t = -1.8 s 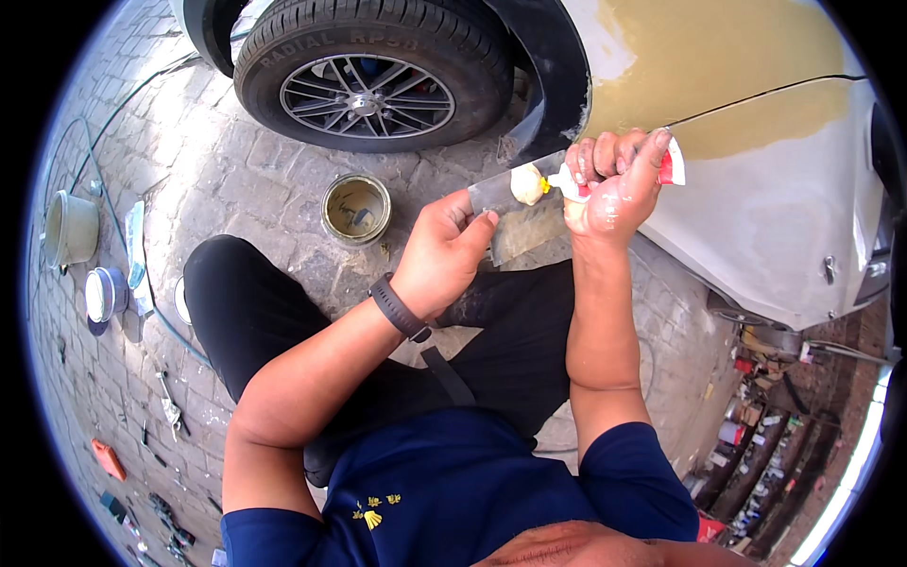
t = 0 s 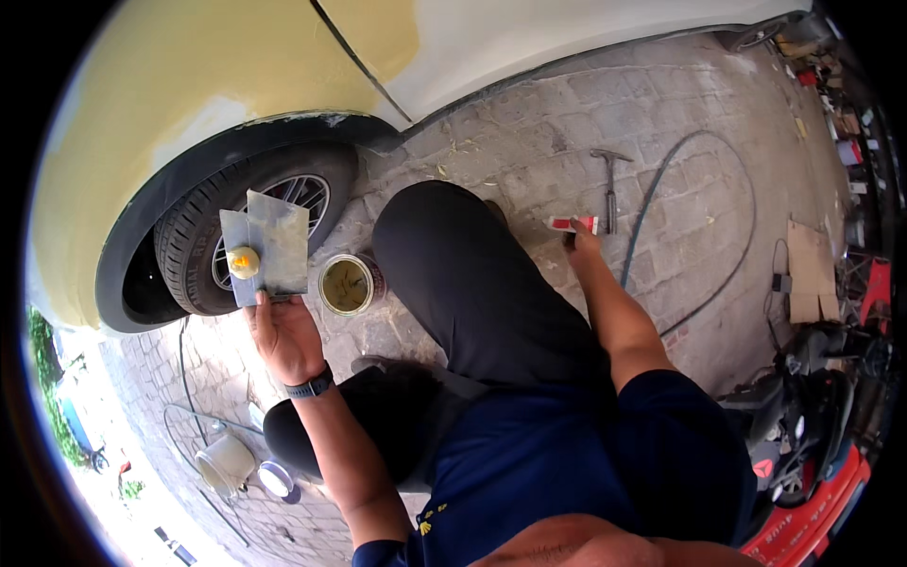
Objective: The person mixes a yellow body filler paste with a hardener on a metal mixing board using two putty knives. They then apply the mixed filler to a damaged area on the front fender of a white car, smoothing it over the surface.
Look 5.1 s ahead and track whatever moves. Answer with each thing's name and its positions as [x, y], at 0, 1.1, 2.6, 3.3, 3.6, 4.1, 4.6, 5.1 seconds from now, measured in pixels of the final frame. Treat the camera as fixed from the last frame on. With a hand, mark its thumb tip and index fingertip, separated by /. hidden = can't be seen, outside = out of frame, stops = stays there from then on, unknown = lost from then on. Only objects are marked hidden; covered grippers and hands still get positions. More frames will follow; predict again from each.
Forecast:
dark gray metal putty knife: [241, 258] [277, 219] [263, 314] [259, 294] [270, 295] [276, 293] [276, 300] [301, 301]
filler-stained metal putty knife: [281, 244] [331, 195] [373, 216] [288, 292] [287, 276] [290, 291] [286, 285] [298, 291]
left hand: [261, 297]/[249, 267] [291, 273]/[288, 243] [242, 331]/[256, 321] [256, 325]/[264, 304] [262, 320]/[274, 304] [267, 316]/[281, 312] stops
right hand: [570, 215]/[570, 222] [349, 188]/[353, 196] [353, 187]/[347, 172] [321, 295]/[279, 309] [320, 279]/[278, 288] [324, 276]/[279, 290] [322, 273]/[277, 285] [317, 288]/[284, 294]

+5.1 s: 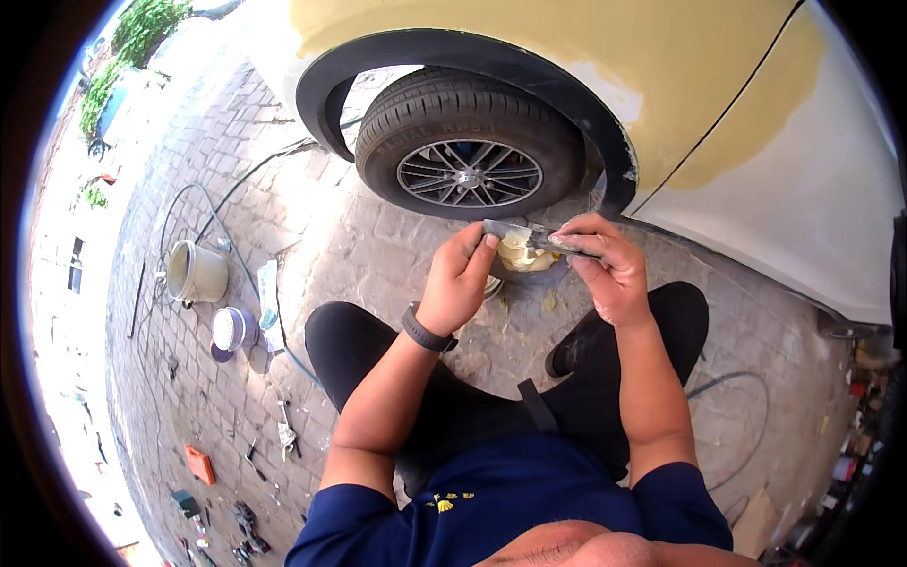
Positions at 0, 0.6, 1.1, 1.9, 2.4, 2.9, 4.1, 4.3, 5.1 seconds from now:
dark gray metal putty knife: [522, 249] [503, 210] [528, 242] [514, 231] [517, 202] [518, 211] [533, 222] [528, 236] [531, 220]
filler-stained metal putty knife: [563, 245] [584, 216] [562, 235] [592, 235] [543, 228] [541, 233] [567, 218] [565, 219] [577, 221]
left hand: [490, 237]/[494, 243] [465, 224]/[479, 211] [520, 266]/[531, 233] [472, 221]/[490, 215] [493, 219]/[511, 213] [493, 222]/[509, 221] [509, 233]/[519, 228] [511, 236]/[517, 240] [510, 236]/[520, 230]
right hand: [572, 257]/[557, 238] [608, 214]/[601, 201] [574, 223]/[565, 212] [603, 238]/[596, 227] [555, 252]/[537, 232] [568, 248]/[545, 227] [581, 239]/[564, 221] [583, 246]/[564, 229] [601, 213]/[592, 200]

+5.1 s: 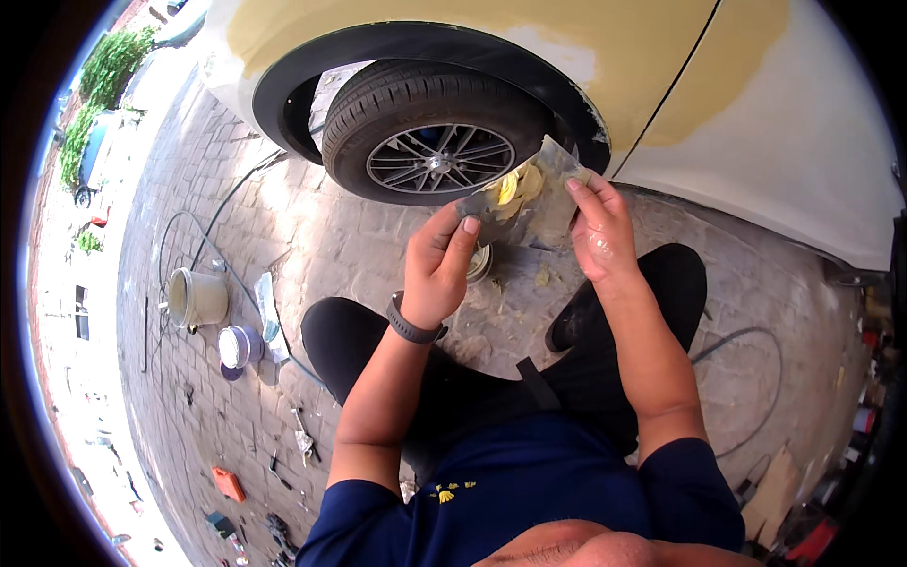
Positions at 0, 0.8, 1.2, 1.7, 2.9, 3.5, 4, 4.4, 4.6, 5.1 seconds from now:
dark gray metal putty knife: [493, 200] [497, 226] [484, 210] [501, 218] [488, 190] [489, 194] [494, 195] [495, 205] [500, 216] [498, 188]
filler-stained metal putty knife: [547, 194] [545, 210] [558, 203] [541, 211] [531, 191] [530, 192] [523, 196] [531, 185] [537, 199] [562, 193]
left hand: [472, 220]/[485, 212] [455, 211]/[475, 207] [439, 201]/[457, 201] [505, 241]/[512, 212] [458, 204]/[478, 190] [461, 210]/[476, 205] [472, 214]/[483, 211] [472, 214]/[481, 214] [468, 213]/[476, 216] [463, 210]/[474, 197]
right hand: [571, 182]/[560, 170] [560, 219]/[550, 209] [573, 199]/[568, 194] [558, 191]/[547, 180] [545, 220]/[522, 193] [542, 219]/[519, 202] [544, 215]/[522, 198] [547, 212]/[526, 195] [557, 221]/[537, 204] [584, 179]/[574, 169]

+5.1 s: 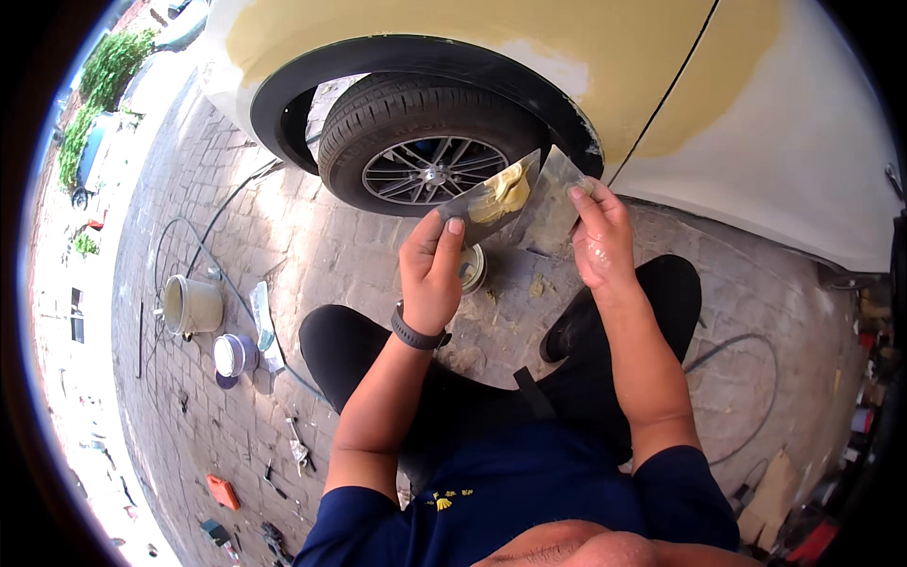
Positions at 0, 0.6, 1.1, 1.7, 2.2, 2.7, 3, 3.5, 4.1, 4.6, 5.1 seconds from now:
dark gray metal putty knife: [490, 200] [513, 251] [506, 243] [461, 193] [525, 264] [500, 234] [489, 230] [467, 200] [491, 199] [502, 215] [504, 231]
filler-stained metal putty knife: [554, 204] [576, 211] [553, 201] [565, 207] [566, 202] [553, 204] [546, 207] [506, 223] [524, 215] [540, 199] [535, 212]
left hand: [457, 222]/[467, 209] [477, 241]/[491, 231] [459, 226]/[474, 215] [428, 212]/[446, 202] [505, 261]/[504, 264] [457, 222]/[474, 217] [448, 216]/[464, 217] [442, 214]/[458, 216] [467, 219]/[479, 222] [472, 222]/[483, 221] [473, 224]/[481, 226]
right hand: [576, 190]/[567, 180] [583, 217]/[575, 201] [583, 207]/[568, 202] [581, 190]/[570, 185] [580, 191]/[572, 181] [580, 210]/[568, 202] [571, 209]/[561, 205] [516, 249]/[492, 235] [530, 240]/[509, 225] [542, 227]/[526, 210] [554, 236]/[536, 218]

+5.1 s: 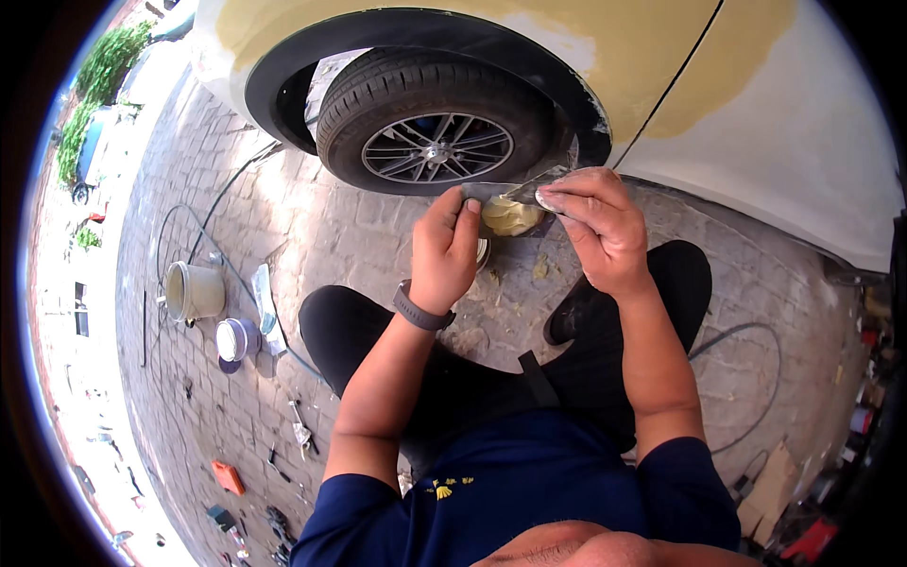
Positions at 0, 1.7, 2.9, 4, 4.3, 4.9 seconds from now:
dark gray metal putty knife: [507, 211] [485, 202] [497, 218] [494, 187] [497, 186] [506, 196]
filler-stained metal putty knife: [540, 191] [572, 200] [565, 203] [536, 181] [543, 177] [542, 174]
left hand: [476, 203]/[483, 206] [444, 189]/[463, 184] [459, 199]/[478, 191] [468, 196]/[487, 190] [470, 198]/[487, 196] [478, 204]/[491, 196]
right hand: [560, 217]/[541, 198] [575, 193]/[566, 187] [571, 212]/[561, 203] [539, 215]/[517, 198] [550, 216]/[524, 195] [551, 214]/[526, 194]

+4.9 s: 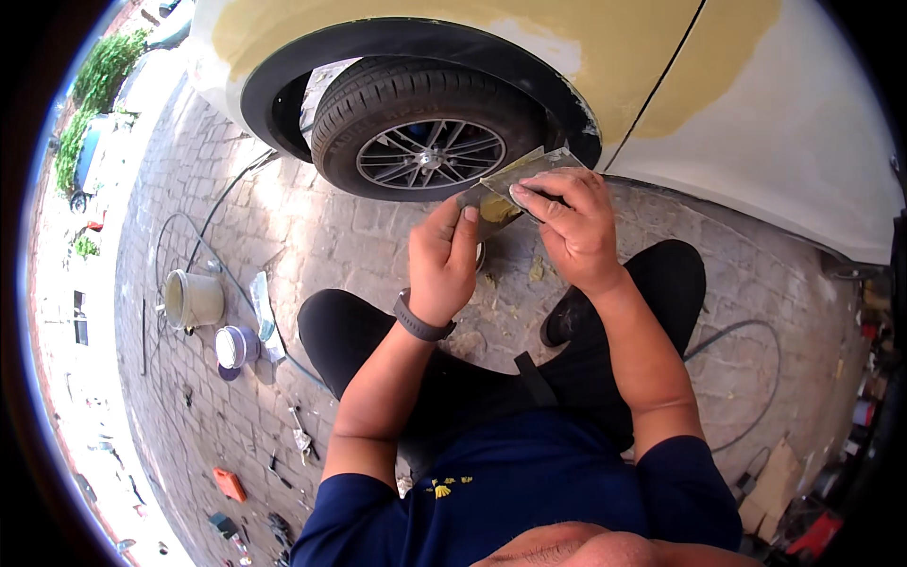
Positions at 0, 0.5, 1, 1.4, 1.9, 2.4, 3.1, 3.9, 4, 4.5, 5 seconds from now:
dark gray metal putty knife: [496, 200] [499, 213] [494, 189] [508, 225] [501, 221] [504, 215] [503, 221] [476, 183] [480, 184] [475, 182] [492, 200]
filler-stained metal putty knife: [530, 177] [534, 187] [568, 185] [550, 197] [544, 196] [545, 200] [544, 201] [556, 178] [528, 190] [504, 208] [531, 182]
left hand: [468, 208]/[481, 200] [465, 208]/[475, 213] [458, 201]/[474, 192] [513, 243]/[518, 229] [454, 201]/[475, 198] [504, 228]/[507, 195] [467, 201]/[476, 212] [441, 193]/[462, 183] [445, 196]/[467, 186] [449, 199]/[468, 204] [464, 206]/[474, 209]
right hand: [540, 216]/[515, 197] [556, 215]/[536, 200] [589, 174]/[579, 163] [564, 179]/[556, 173] [567, 214]/[556, 205] [561, 182]/[553, 170] [562, 204]/[552, 197] [572, 198]/[564, 174] [545, 216]/[525, 193] [521, 231]/[496, 216] [541, 214]/[517, 197]

